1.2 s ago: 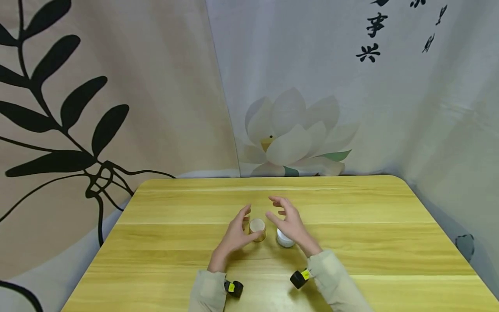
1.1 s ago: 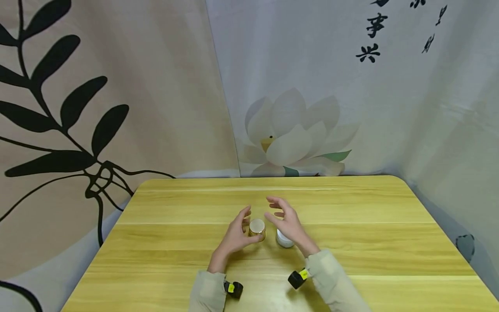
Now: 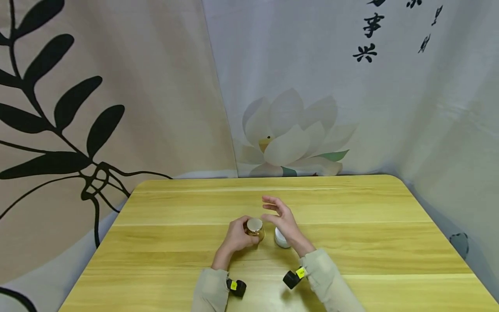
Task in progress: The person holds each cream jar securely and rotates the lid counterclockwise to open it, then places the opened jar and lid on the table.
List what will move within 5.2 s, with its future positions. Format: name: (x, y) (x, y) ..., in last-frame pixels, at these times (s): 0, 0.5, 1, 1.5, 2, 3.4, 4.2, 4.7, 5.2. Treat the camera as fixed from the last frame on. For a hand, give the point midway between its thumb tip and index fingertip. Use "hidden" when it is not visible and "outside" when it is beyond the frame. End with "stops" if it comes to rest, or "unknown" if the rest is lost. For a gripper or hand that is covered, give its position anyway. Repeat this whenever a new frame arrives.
small gold cream jar: (255, 232) (255, 220) (262, 208) stops
gold jar lid: (254, 225) (255, 213) (264, 201) (269, 197) (270, 199) stops
left hand: (253, 230) (255, 218) (261, 207) (266, 205) (267, 207) stops
right hand: (258, 206) (260, 200) (257, 198) (260, 196) (261, 199) (266, 197) (263, 200) stops

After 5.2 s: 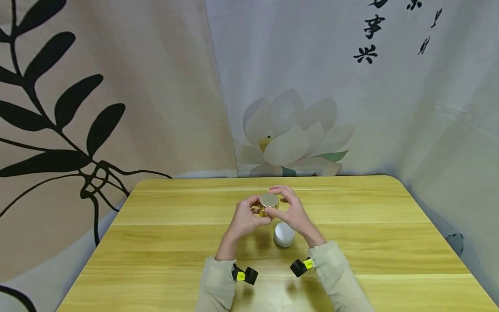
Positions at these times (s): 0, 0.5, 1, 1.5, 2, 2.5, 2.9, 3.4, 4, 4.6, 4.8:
small gold cream jar: (265, 210) (265, 210) (265, 210) (265, 211) (265, 211) (264, 211) (264, 210) (258, 211) (253, 211) stops
gold jar lid: (269, 201) (269, 201) (269, 202) (268, 202) (269, 202) (268, 201) (274, 197) (287, 198) (298, 202) (310, 206) (312, 207)
left hand: (266, 210) (265, 210) (265, 211) (265, 210) (264, 211) (265, 212) (263, 211) (256, 213) (252, 213) stops
right hand: (263, 200) (264, 200) (262, 197) (262, 203) (262, 203) (261, 200) (267, 197) (280, 198) (294, 202) (302, 204) (303, 206)

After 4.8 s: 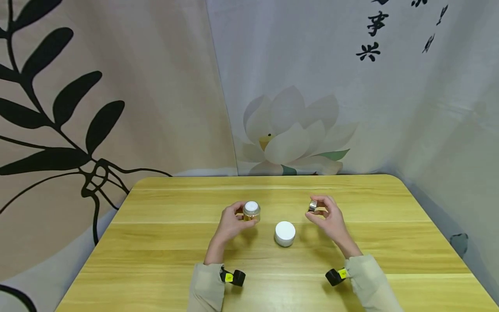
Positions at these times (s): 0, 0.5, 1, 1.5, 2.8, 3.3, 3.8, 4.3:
small gold cream jar: (251, 211) (250, 212) (249, 213) (246, 214) (243, 220) stops
gold jar lid: (313, 206) (312, 209) (315, 214) (316, 222) stops
left hand: (249, 213) (248, 213) (247, 214) (244, 216) (240, 221) (247, 213) (274, 227) (279, 234)
right hand: (304, 206) (305, 209) (308, 215) (308, 223) stops

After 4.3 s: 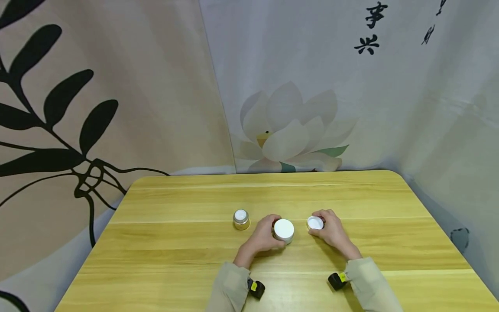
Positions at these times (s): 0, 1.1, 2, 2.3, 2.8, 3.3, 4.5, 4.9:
white cream jar: (284, 236) (280, 229) (276, 206) stops
white jar lid: (284, 228) (280, 221) (277, 197) (278, 192) (279, 193) stops
left hand: (278, 232) (276, 226) (272, 203) (273, 198) (274, 200) stops
right hand: (307, 223) (306, 223) (306, 213) (300, 199) (276, 195) stops

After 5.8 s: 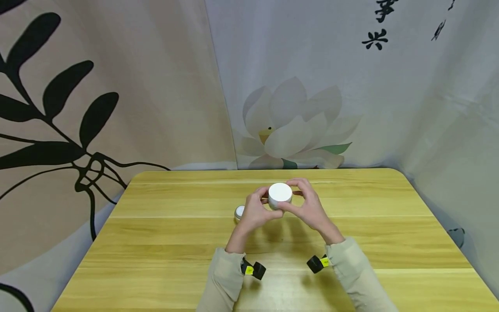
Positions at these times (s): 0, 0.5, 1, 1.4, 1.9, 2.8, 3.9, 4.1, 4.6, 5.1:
white jar lid: (280, 192) (282, 193) (281, 193) (280, 193) (280, 194) (280, 194) (283, 190) (285, 190) (297, 190) (306, 195)
right hand: (277, 194) (277, 193) (277, 192) (276, 193) (275, 194) (275, 194) (278, 191) (281, 191) (293, 188) (303, 196)

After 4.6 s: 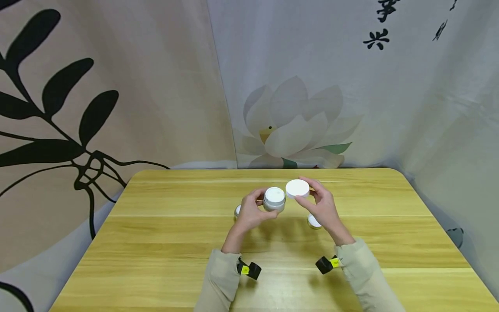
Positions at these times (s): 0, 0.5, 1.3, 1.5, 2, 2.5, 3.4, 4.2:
white jar lid: (297, 189) (306, 195) (317, 199) (318, 202) (324, 209) (330, 215) (335, 220) (335, 222)
right hand: (293, 188) (304, 195) (310, 198) (312, 201) (314, 207) (320, 212) (325, 218) (326, 221)

